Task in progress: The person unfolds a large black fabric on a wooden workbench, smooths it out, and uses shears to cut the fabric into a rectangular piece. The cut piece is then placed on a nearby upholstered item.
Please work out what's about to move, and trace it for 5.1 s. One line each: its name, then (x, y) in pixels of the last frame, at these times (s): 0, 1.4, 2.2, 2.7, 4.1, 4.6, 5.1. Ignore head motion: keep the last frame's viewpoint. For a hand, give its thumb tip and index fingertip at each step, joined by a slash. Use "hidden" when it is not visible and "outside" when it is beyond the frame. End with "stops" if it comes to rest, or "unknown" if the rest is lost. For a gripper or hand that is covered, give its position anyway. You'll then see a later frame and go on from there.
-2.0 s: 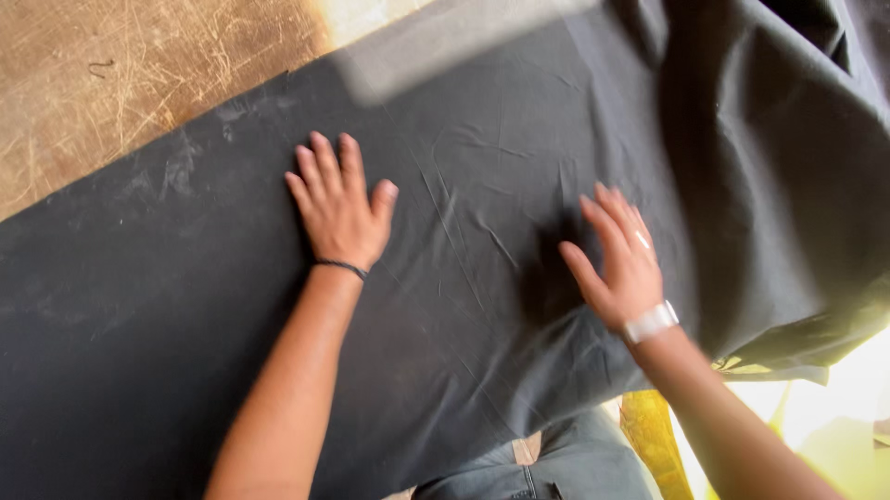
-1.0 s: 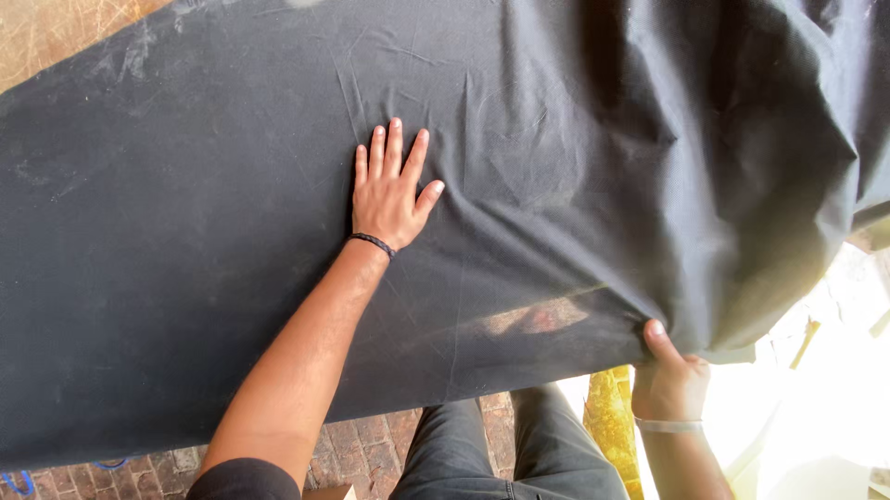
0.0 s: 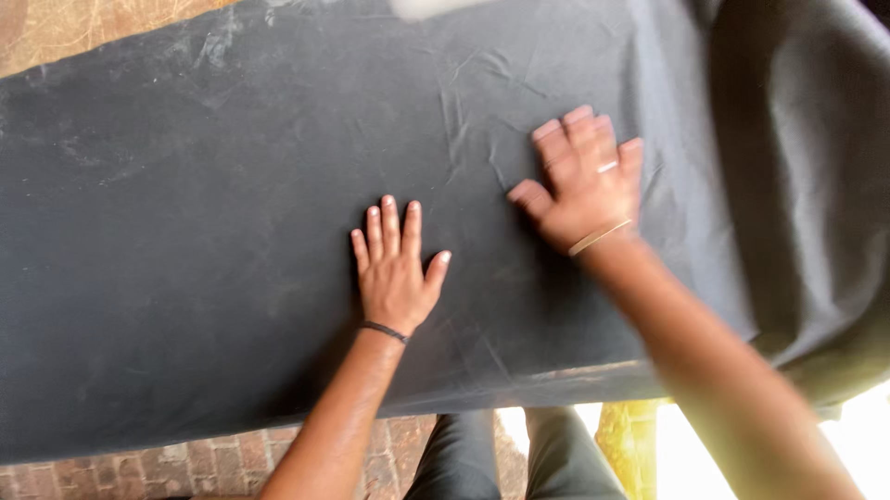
large black fabric: (445, 208) (226, 279) outside outside (2, 220) (27, 224) (79, 290)
left hand: (445, 251)/(410, 199) (210, 467)/(171, 427) outside outside outside outside (32, 399)/outside
right hand: (518, 188)/(549, 124) (187, 389)/(175, 327) outside outside outside outside (33, 442)/(28, 391)

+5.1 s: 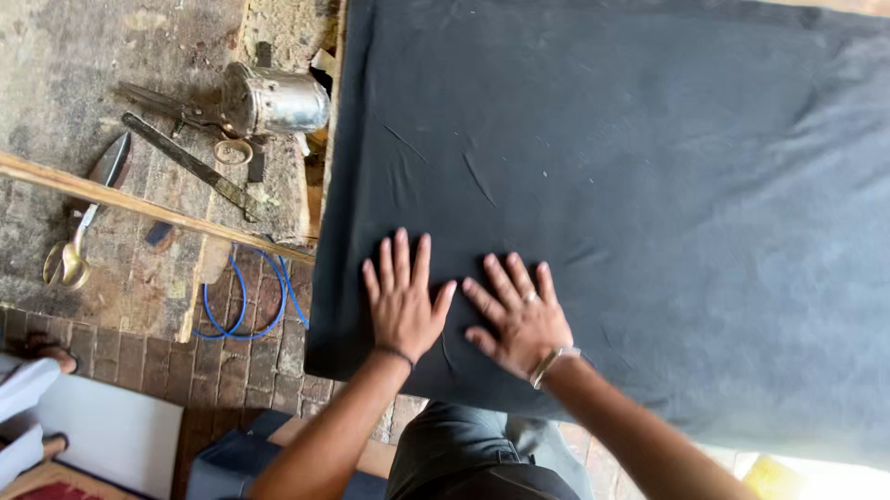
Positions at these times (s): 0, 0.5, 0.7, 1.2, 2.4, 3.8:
large black fabric: (640, 208) (829, 270) (862, 259) outside outside outside
left hand: (451, 284)/(421, 238) (476, 335)/(446, 296) (499, 332)/(462, 293) (857, 207)/outside outside outside
right hand: (467, 332)/(466, 276) (619, 371)/(647, 324) (777, 343)/(839, 313) outside outside outside

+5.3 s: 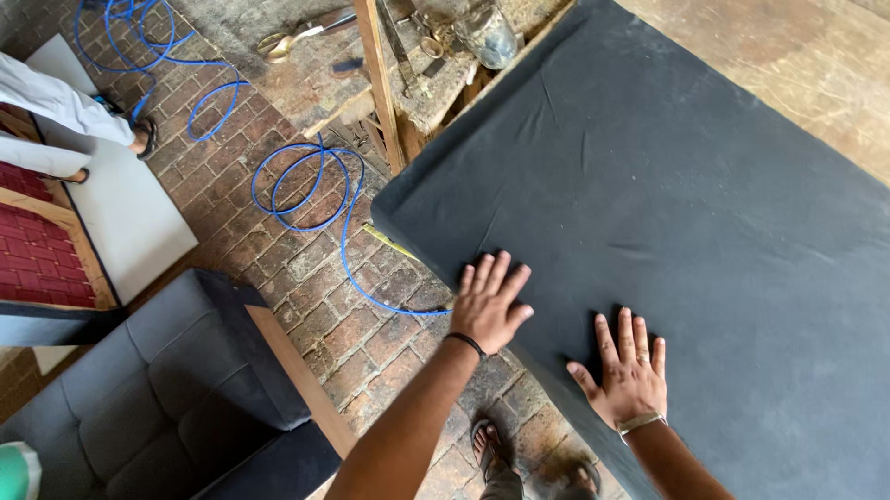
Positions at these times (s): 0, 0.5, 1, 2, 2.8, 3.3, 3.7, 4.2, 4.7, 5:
large black fabric: (695, 250) (662, 255) (649, 238) (634, 256) (663, 277) (678, 288) (679, 313) (670, 319) (669, 308) (670, 305)
large dark steel shears: (424, 25) (424, 25) (424, 25) (424, 25) (413, 16) (398, 147) (320, 271) (313, 267) (319, 266) (343, 267)
left hand: (529, 305)/(522, 263) (483, 175)/(471, 129) (477, 166)/(474, 117) (403, 191)/(429, 161) (387, 196)/(422, 165) (390, 203)/(424, 165) (380, 227)/(384, 224) (384, 232)/(383, 223) (382, 230)/(380, 227) (383, 225)/(384, 228)
right hand: (569, 362)/(601, 312) (516, 150)/(553, 118) (530, 30)/(568, 8) (427, 129)/(447, 118) (426, 72)/(437, 77) (376, 200)/(382, 212) (303, 303)/(295, 326) (300, 291)/(293, 318) (298, 295)/(291, 326) (322, 299)/(324, 335)

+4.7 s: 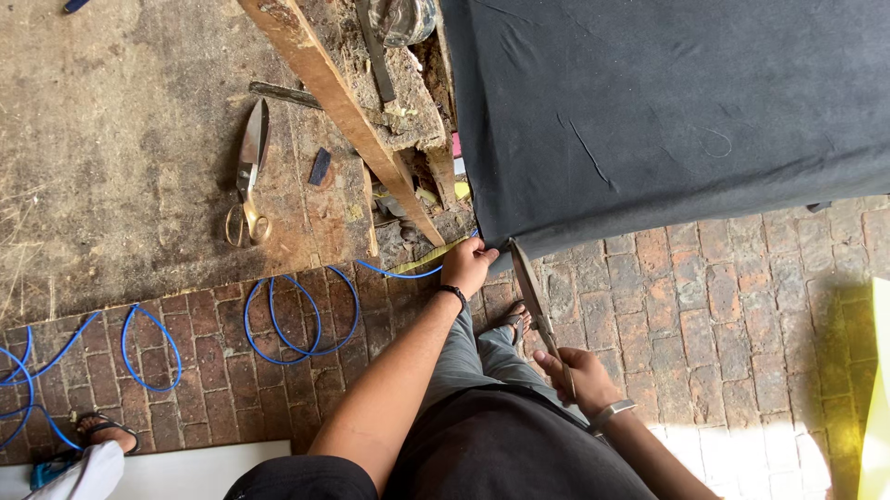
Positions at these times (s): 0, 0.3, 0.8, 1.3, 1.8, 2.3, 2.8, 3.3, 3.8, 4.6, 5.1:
large black fabric: (681, 104) (679, 102) (669, 101) (678, 96) (679, 100) (672, 78) (656, 71) stops
large dark steel shears: (540, 317) (548, 300) (503, 268) (495, 254) (489, 179) (466, 40) outside (498, 31) (543, 220) (742, 279) outside
narrow black fabric strip: hidden hidden hidden hidden hidden (446, 158) (429, 111) (443, 91) (445, 94) (565, 205) outside
left hand: (495, 253)/(486, 254) (491, 250)/(488, 252) (484, 252)/(481, 257) (470, 209)/(458, 227) (461, 226)/(448, 237) (446, 220)/(431, 231) (433, 224)/(423, 235) (438, 221)/(431, 234) (455, 207)/(444, 226) (652, 267)/(631, 268) outside/(870, 256)
right hand: (535, 354)/(549, 378) (548, 338)/(568, 357) (498, 307)/(503, 325) (488, 289)/(492, 307) (483, 209)/(484, 232) (455, 62)/(460, 97) outside (495, 71)/(511, 98) (569, 252)/(587, 223) (721, 312)/(720, 333) outside

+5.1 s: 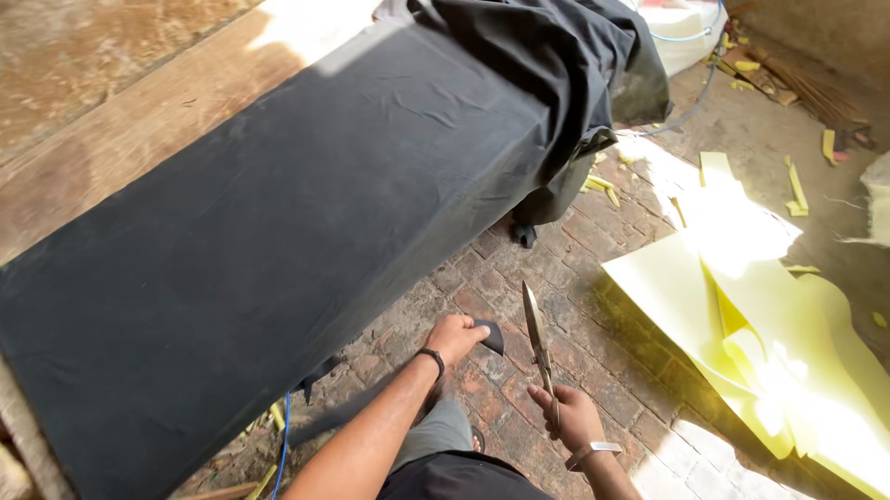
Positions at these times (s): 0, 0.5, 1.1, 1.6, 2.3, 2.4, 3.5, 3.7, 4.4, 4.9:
large black fabric: (320, 208) (320, 208) (390, 201) (391, 210) (394, 212) (395, 213) (403, 211) stops
large dark steel shears: (540, 350) (585, 240) (578, 198) (589, 181) (595, 190) (595, 188) (599, 196) (599, 197) (590, 187) (576, 190)
narrow black fabric strip: (487, 336) (542, 208) (540, 224) (544, 203) hidden hidden hidden hidden hidden hidden
left hand: (484, 331)/(474, 340) (538, 202)/(527, 217) (529, 170)/(521, 152) (535, 185)/(521, 150) (538, 187)/(526, 152) (538, 188)/(526, 152) (539, 185)/(531, 149) (537, 171)/(528, 152) (548, 156)/(560, 120) (549, 154)/(559, 120)
right hand: (529, 389)/(538, 410) (578, 268)/(586, 288) (595, 212)/(608, 237) (612, 184)/(631, 210) (612, 205)/(634, 223) (612, 202)/(632, 220) (611, 212)/(638, 228) (610, 217)/(634, 232) (605, 206)/(629, 218) (589, 211)/(612, 218)

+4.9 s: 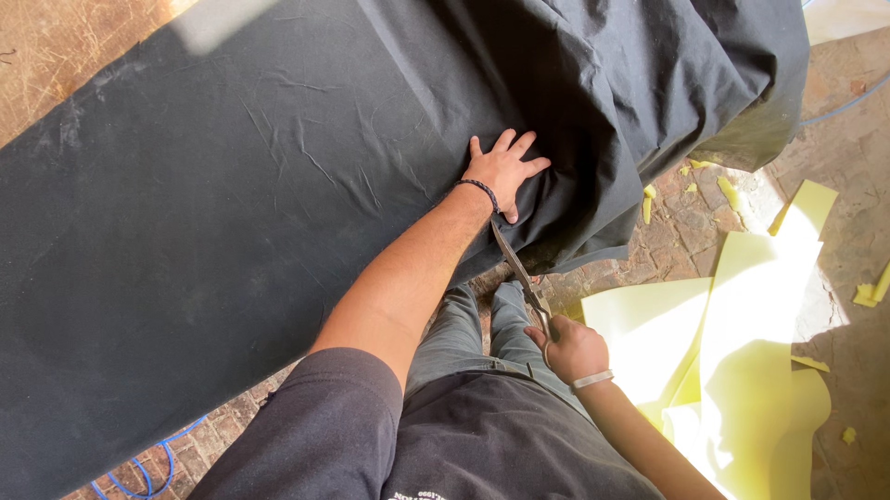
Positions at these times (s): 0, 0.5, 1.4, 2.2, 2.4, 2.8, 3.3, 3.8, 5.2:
large black fabric: (348, 174) (344, 177) (340, 167) (349, 149) (346, 142) (338, 143) (336, 138) (335, 130) (328, 125)
large dark steel shears: (526, 283) (523, 264) (491, 196) (466, 136) (466, 135) (449, 112) (421, 68) (398, 29) outside
left hand: (508, 223)/(546, 163) (520, 216)/(551, 159) (399, 168)/(338, 123) (400, 162)/(342, 119) (398, 160)/(341, 117) (397, 158)/(341, 118) (394, 154)/(337, 115) stops
right hand: (523, 332)/(553, 341) (514, 302)/(545, 311) (486, 238)/(522, 245) (462, 180)/(497, 188) (457, 175)/(492, 181) (439, 152)/(477, 159) (418, 115)/(458, 120) (393, 74)/(433, 85) outside

